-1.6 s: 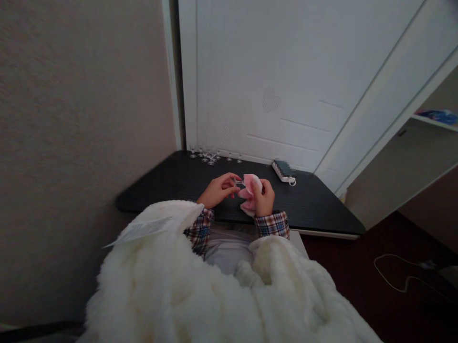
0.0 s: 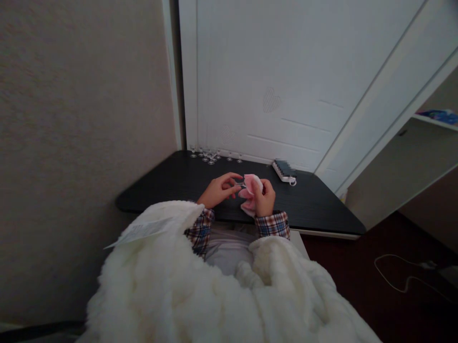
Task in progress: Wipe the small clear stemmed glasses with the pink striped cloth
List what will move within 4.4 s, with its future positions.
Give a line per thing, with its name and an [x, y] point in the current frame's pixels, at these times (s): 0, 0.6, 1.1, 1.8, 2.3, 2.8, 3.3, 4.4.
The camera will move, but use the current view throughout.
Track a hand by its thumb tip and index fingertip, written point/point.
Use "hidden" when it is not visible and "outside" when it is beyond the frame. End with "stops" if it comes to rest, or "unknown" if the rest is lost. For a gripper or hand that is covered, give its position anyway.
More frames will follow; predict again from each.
left hand: [242, 188]/[243, 180] [240, 184]/[241, 186] [242, 187]/[242, 179] [240, 185]/[239, 187] [240, 184]/[240, 177] [242, 187]/[240, 183] [241, 186]/[240, 185] [241, 185]/[238, 188]

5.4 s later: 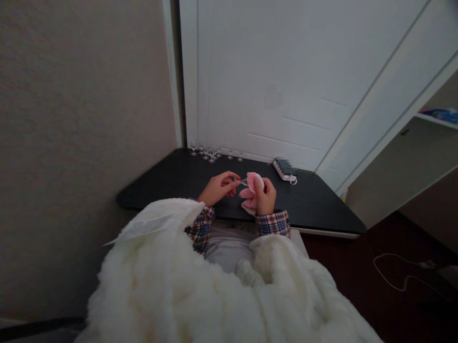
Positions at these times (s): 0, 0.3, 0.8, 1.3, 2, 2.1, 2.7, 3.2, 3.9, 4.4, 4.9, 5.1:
left hand: [241, 183]/[241, 181] [242, 185]/[241, 182] [242, 185]/[238, 190] [242, 185]/[239, 189] [242, 184]/[239, 191] [241, 184]/[239, 191] [238, 178]/[237, 188] [238, 179]/[237, 187] stops

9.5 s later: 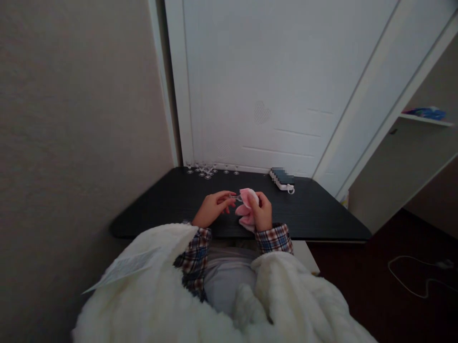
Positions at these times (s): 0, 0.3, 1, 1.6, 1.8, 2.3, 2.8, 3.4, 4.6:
left hand: [236, 200]/[238, 196] [237, 200]/[237, 200] [236, 202]/[238, 193] [238, 202]/[238, 199] [237, 203]/[237, 194] [236, 198]/[238, 197] [237, 202]/[238, 194] [238, 206]/[234, 212] [236, 200]/[237, 199]

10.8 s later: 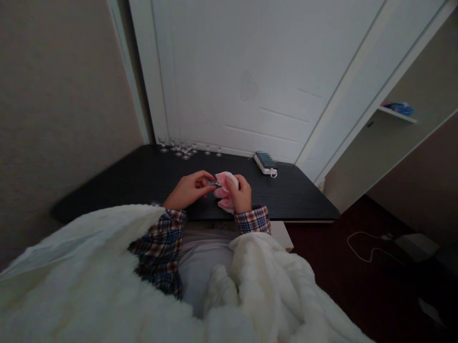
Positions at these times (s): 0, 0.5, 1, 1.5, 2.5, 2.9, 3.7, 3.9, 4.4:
left hand: [217, 188]/[214, 183] [217, 188]/[215, 183] [216, 185]/[215, 182] [216, 186]/[214, 180] [213, 177]/[210, 184] [214, 178]/[213, 179] [217, 185]/[215, 179] [217, 184]/[214, 181] [215, 181]/[216, 179]

